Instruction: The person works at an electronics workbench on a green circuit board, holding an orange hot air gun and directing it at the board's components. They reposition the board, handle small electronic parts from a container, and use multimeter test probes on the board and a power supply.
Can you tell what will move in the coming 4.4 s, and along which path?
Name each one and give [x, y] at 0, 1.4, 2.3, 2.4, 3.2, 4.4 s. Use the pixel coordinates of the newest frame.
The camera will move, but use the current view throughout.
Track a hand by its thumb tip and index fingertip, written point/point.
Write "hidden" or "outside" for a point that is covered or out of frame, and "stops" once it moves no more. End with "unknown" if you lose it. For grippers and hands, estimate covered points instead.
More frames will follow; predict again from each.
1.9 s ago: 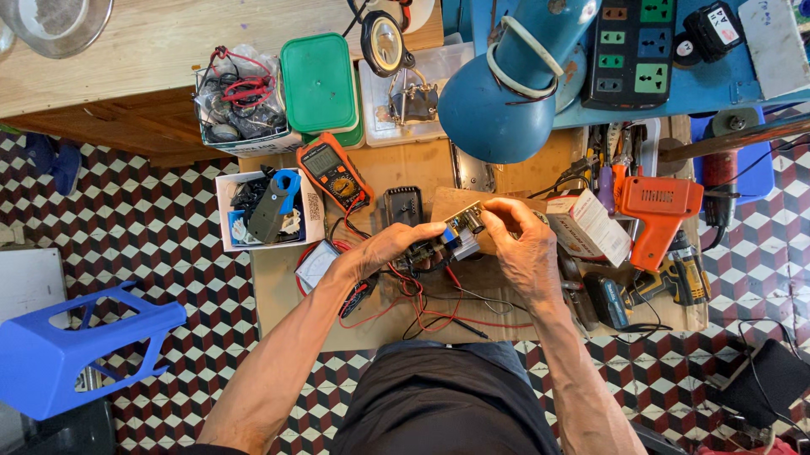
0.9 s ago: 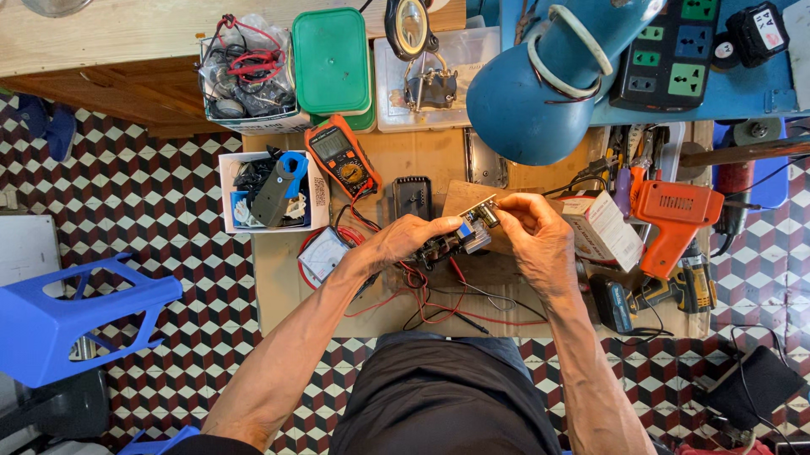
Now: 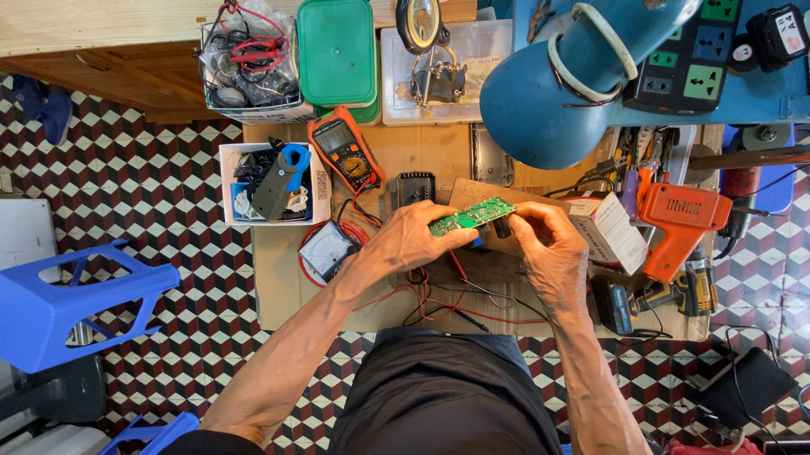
green circuit board: [468, 220] [479, 229] [479, 216] [473, 208] [462, 187] [466, 197]
looped solder wire: [501, 297] [501, 297] hidden hidden [528, 190] [523, 197]
left hand: [470, 238]/[461, 218] [470, 266]/[465, 206] [459, 241]/[489, 192] [461, 239]/[478, 190] [445, 186]/[448, 188] [447, 199]/[452, 188]
right hand: [514, 219]/[517, 211] [522, 254]/[526, 240] [485, 298]/[488, 291] [488, 300]/[489, 296] [554, 204]/[552, 194] [547, 207]/[543, 195]

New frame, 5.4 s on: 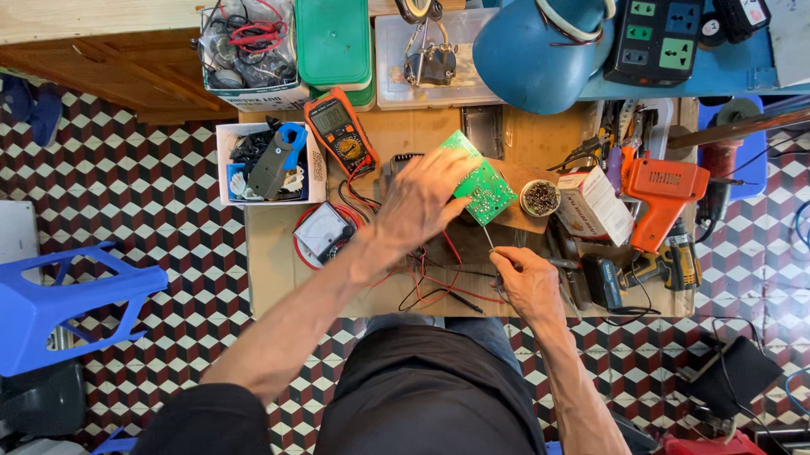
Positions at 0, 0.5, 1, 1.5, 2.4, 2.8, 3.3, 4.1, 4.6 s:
green circuit board: [476, 178] [474, 155] stops
orange soldering gun: [663, 192] [663, 192] [675, 172] [701, 174] [592, 201] [587, 200] stops
looped solder wire: [494, 253] [504, 243] [530, 244] [525, 242] stops
left hand: [457, 210]/[472, 174] [504, 232]/[512, 238] [512, 216]/[518, 216] [508, 211]/[511, 211] stops
right hand: [495, 258]/[493, 254] [505, 241]/[511, 244] [663, 189]/[703, 180] [682, 201]/[707, 182] [553, 235]/[554, 205] stops

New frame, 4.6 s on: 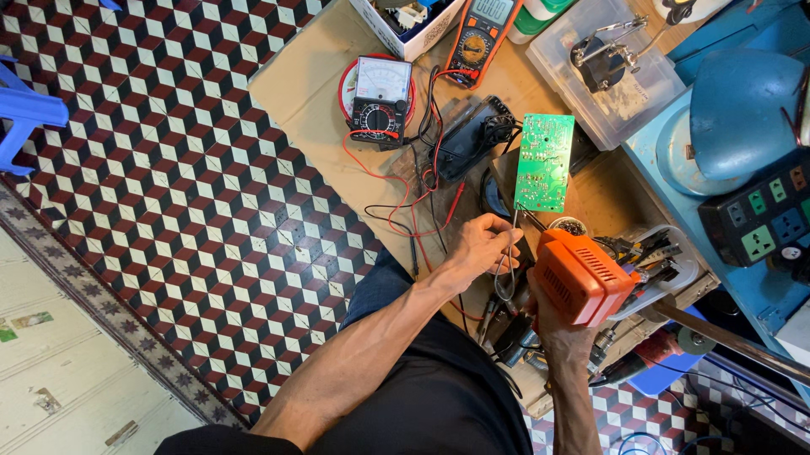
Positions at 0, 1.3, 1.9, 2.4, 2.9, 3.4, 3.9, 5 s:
green circuit board: [544, 163] [544, 163] [544, 163] [544, 163] [534, 173] [521, 190] [511, 161] [510, 177]
orange soldering gun: [582, 279] [590, 285] [618, 344] [597, 329] [601, 369] [528, 426] [512, 407] [495, 408]
looped solder wire: [508, 265] [516, 268] [473, 287] [451, 187] [525, 182] hidden hidden hidden
left hand: [518, 230]/[512, 233] [522, 232]/[518, 237] [479, 259]/[476, 263] [472, 199]/[472, 187] [488, 178]/[557, 165] [497, 179]/[544, 167] [504, 151]/[500, 157] [493, 185]/[506, 170]
right hand: [531, 276]/[551, 265] [537, 280]/[559, 268] [571, 328]/[585, 327] [554, 322]/[567, 318] [559, 345]/[568, 340] [500, 375]/[514, 372] [488, 357]/[508, 355] [471, 358]/[489, 357]

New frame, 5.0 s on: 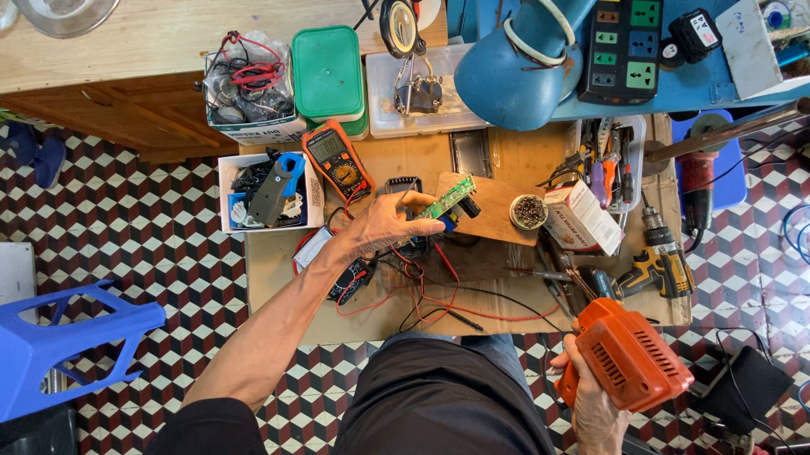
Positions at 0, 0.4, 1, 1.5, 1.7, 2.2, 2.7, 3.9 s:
green circuit board: [447, 203] [445, 208] [458, 213] [463, 194] [465, 198] [463, 194] [463, 204] [463, 213]
orange soldering gun: [626, 356] [627, 363] [646, 303] [639, 268] [637, 264] [635, 261] [645, 266] [645, 266]
left hand: [439, 230]/[438, 207] [437, 233]/[431, 207] [456, 195]/[446, 225] [460, 200]/[461, 203] [465, 205]/[462, 199] [479, 218]/[453, 187] [473, 235]/[445, 189] [468, 248]/[442, 201]
right hand: [569, 341]/[580, 324] [569, 349]/[578, 340] [646, 323]/[681, 320] [633, 287]/[671, 282] [629, 282]/[667, 277] [626, 297]/[661, 289] [577, 294]/[601, 277] [567, 326]/[586, 312]

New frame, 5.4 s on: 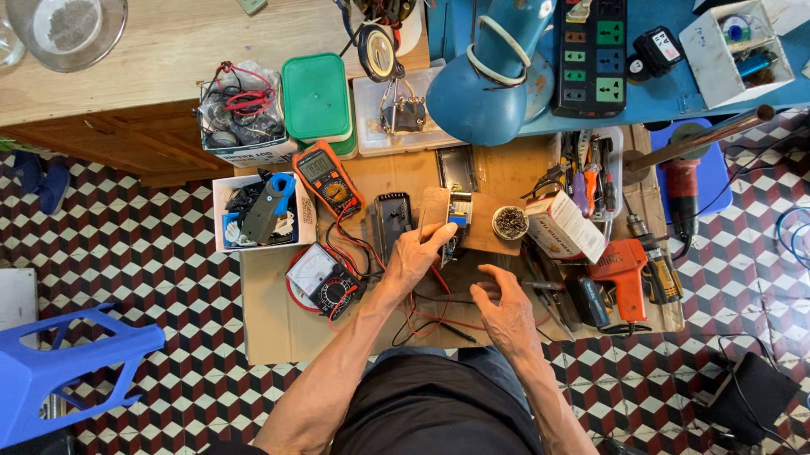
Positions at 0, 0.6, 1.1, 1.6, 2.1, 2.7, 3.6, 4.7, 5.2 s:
green circuit board: [454, 225] [410, 235] [437, 241] [466, 219] [466, 221] [459, 212] [447, 217] [458, 204] [463, 186]
small round tin of metal bits: [510, 222] [510, 222] [510, 222] [510, 222] [510, 222] [506, 223] [491, 235] [469, 216] [469, 216]
left hand: [450, 227]/[449, 234] [385, 235]/[406, 257] [415, 240]/[421, 260] [466, 229]/[459, 231] [469, 235]/[457, 223] [464, 219]/[449, 211] [439, 214]/[440, 219] [425, 225]/[419, 217] [348, 279]/[350, 265]
right hand: [476, 290]/[484, 269] [430, 267]/[421, 259] [478, 265]/[469, 268] [483, 241]/[478, 252] [504, 255]/[515, 244] [502, 244]/[526, 210] [487, 255]/[511, 223] [527, 274]/[552, 249] [482, 319]/[487, 303]

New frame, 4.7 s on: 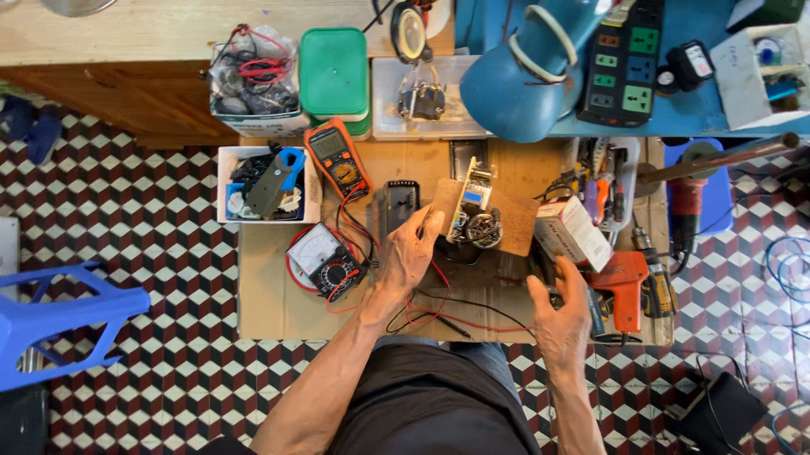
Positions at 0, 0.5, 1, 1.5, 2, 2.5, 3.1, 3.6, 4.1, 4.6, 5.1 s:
analog multimeter: [325, 262] [325, 262] [325, 262] [321, 244] [322, 245] [317, 250] [317, 249] [316, 251] [310, 249] [310, 257] [310, 257]
left hand: [436, 220]/[430, 211] [349, 265]/[352, 251] [273, 266]/[256, 260] [320, 246]/[306, 249] [314, 251]/[312, 247] [313, 291]/[297, 282] [323, 265]/[327, 259] [328, 269]/[319, 265] [318, 267]/[310, 265] [418, 318]/[419, 309] [427, 323]/[423, 307]
right hand: [532, 281]/[560, 259] [478, 319]/[484, 303] [456, 321]/[464, 307] [455, 324]/[463, 309] [454, 326]/[462, 311] [454, 330]/[462, 315] [455, 333]/[464, 317] [461, 334]/[470, 317] [462, 334]/[471, 318] [463, 347]/[470, 331] [480, 366]/[484, 356]

